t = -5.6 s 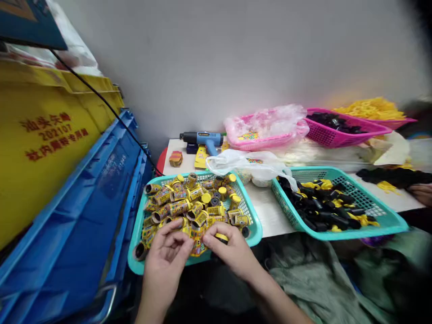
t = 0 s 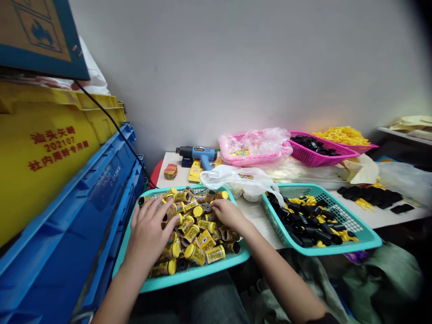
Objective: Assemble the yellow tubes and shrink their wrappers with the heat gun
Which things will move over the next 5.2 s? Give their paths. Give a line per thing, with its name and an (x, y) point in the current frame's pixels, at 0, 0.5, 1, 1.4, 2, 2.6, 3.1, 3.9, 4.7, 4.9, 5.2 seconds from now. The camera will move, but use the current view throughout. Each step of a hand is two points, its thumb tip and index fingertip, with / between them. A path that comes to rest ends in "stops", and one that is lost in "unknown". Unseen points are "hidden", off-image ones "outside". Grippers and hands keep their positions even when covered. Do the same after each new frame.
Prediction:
black tube with yellow cap: hidden hidden hidden hidden hidden (212, 215) (202, 246) (209, 232) (194, 254) (191, 259) (170, 225)
yellow printed shrink sleeve: hidden hidden hidden (205, 225) (189, 237) (175, 247) (181, 253) (188, 243) (187, 257) (186, 261) (165, 229)
left hand: (174, 215)/(172, 202) (205, 247)/(210, 241) (201, 239)/(207, 240) (197, 236)/(198, 240) (180, 242)/(179, 230) (164, 263)/(173, 267) (181, 257)/(189, 262) (181, 246)/(179, 237) (194, 261)/(189, 246) (198, 269)/(193, 255) (175, 229)/(172, 218)
right hand: (214, 206)/(210, 208) (212, 242)/(212, 231) (216, 212)/(216, 204) (208, 229)/(207, 226) (209, 229)/(210, 226) (210, 226)/(207, 216) (186, 242)/(193, 244) (217, 237)/(213, 224) (206, 251)/(196, 238) (205, 255)/(188, 240) (211, 226)/(208, 222)

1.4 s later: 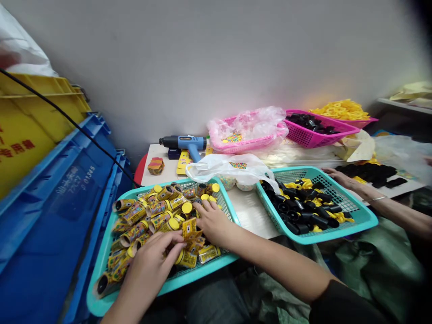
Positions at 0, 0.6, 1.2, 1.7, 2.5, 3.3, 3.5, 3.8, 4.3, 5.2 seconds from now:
black tube with yellow cap: hidden hidden (200, 214) (184, 257) (189, 244) (171, 272) (169, 278) (143, 238) hidden hidden
yellow printed shrink sleeve: (190, 229) (168, 249) (149, 266) (159, 269) (168, 255) (162, 277) (162, 282) (137, 244) hidden hidden
left hand: (180, 243)/(183, 247) (156, 257)/(157, 242) (136, 286)/(145, 292) (160, 274)/(168, 280) (158, 262)/(158, 247) (171, 282)/(169, 259) (176, 291)/(173, 270) (150, 243)/(147, 228) (177, 247)/(182, 236) (205, 247)/(212, 246)
right hand: (198, 228)/(197, 224) (199, 228)/(200, 224) (198, 227)/(195, 215) (162, 259)/(175, 254) (198, 251)/(196, 230) (185, 268)/(174, 251) (184, 275)/(167, 253) (196, 229)/(194, 224) (198, 241)/(192, 230) (241, 216)/(227, 210)

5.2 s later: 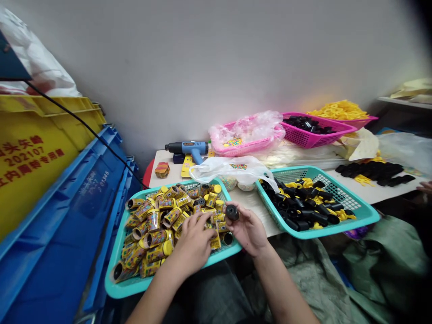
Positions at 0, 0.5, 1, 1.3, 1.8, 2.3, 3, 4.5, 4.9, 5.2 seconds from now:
black tube with yellow cap: (232, 212) (241, 229) (221, 253) (209, 256) (194, 253) (200, 231) (182, 246) hidden hidden hidden
yellow printed shrink sleeve: hidden hidden (196, 245) (188, 252) (174, 256) (168, 250) (170, 253) hidden hidden hidden
left hand: (207, 240)/(214, 240) (222, 241)/(215, 237) (199, 241)/(188, 218) (187, 251)/(174, 221) (167, 259)/(173, 225) (159, 253)/(164, 247) (161, 252)/(167, 244) (164, 215)/(164, 202) (172, 233)/(178, 226) (171, 239)/(176, 232)
right hand: (239, 209)/(227, 205) (242, 206)/(233, 225) (208, 232)/(200, 238) (193, 244)/(196, 253) (172, 250)/(184, 253) (204, 236)/(202, 217) (183, 253)/(185, 234) (197, 211)/(196, 208) (204, 230)/(201, 224) (207, 210)/(204, 204)

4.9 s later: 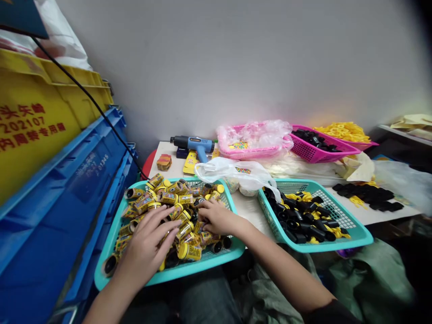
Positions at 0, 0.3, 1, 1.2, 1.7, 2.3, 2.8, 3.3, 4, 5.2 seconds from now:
black tube with yellow cap: hidden hidden hidden hidden hidden (231, 239) (206, 252) (204, 253) (197, 247) hidden
yellow printed shrink sleeve: hidden hidden hidden hidden hidden (189, 245) (183, 253) (182, 257) (177, 253) hidden
left hand: (174, 232)/(181, 225) (173, 238)/(180, 231) (194, 253)/(200, 251) (190, 256)/(197, 254) (217, 253)/(211, 248) (182, 262)/(193, 256) (177, 256)/(167, 230) (183, 253)/(176, 237) (171, 254)/(173, 245) (179, 214)/(177, 202)
right hand: (203, 231)/(201, 225) (209, 210)/(207, 204) (192, 226)/(200, 221) (189, 219)/(198, 218) (196, 232)/(195, 228) (219, 220)/(213, 225) (188, 247)/(192, 258) (186, 250)/(192, 260) (201, 254)/(198, 236) (206, 231)/(200, 229)

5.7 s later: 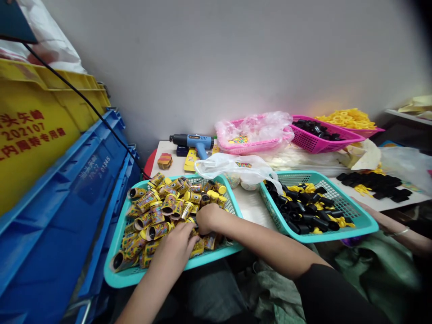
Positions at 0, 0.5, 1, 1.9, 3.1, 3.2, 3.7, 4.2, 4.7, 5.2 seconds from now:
black tube with yellow cap: hidden (236, 211) (242, 225) (211, 235) (201, 241) (201, 241) (189, 249) (197, 255) hidden hidden
yellow printed shrink sleeve: hidden hidden (215, 245) (194, 243) (183, 247) (182, 248) (183, 251) (191, 257) hidden hidden
left hand: (193, 237)/(197, 234) (219, 253)/(217, 248) (206, 252)/(213, 255) (188, 246)/(186, 241) (178, 243)/(177, 237) (175, 243)/(175, 236) (191, 257)/(185, 241) (200, 258)/(199, 245) (195, 249)/(203, 240) (192, 246)/(200, 243)
right hand: (198, 236)/(199, 229) (238, 200)/(229, 199) (231, 222)/(233, 227) (196, 233)/(200, 241) (203, 250)/(202, 234) (201, 248)/(201, 235) (198, 255)/(193, 238) (203, 253)/(192, 232) (202, 206)/(197, 191) (217, 224)/(217, 222)

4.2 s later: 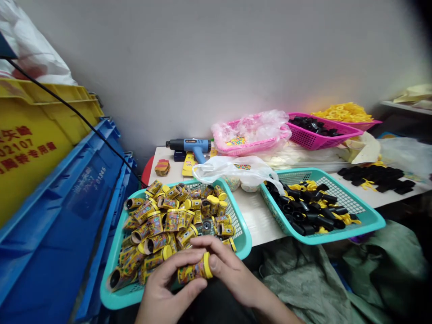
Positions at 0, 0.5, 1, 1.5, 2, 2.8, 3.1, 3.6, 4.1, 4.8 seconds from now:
black tube with yellow cap: hidden hidden hidden hidden hidden (232, 204) (223, 242) (222, 250) (211, 243) (205, 234)
yellow printed shrink sleeve: hidden hidden hidden hidden hidden (187, 238) (188, 249) (195, 254) (194, 252) (182, 250)
left hand: (201, 271)/(199, 257) (197, 260)/(204, 249) (193, 257)/(201, 252) (193, 254)/(201, 250) (188, 256)/(192, 251) (174, 243)/(172, 242) (173, 242)/(173, 246) (174, 246)/(175, 233) (187, 254)/(178, 222) (174, 255)/(178, 249)
right hand: (203, 266)/(191, 243) (202, 212)/(197, 197) (218, 230)/(219, 228) (212, 220)/(212, 220) (211, 222)/(206, 216) (237, 198)/(229, 195) (208, 243)/(209, 242) (207, 255)/(200, 258) (199, 242)/(194, 244) (212, 237)/(207, 221)

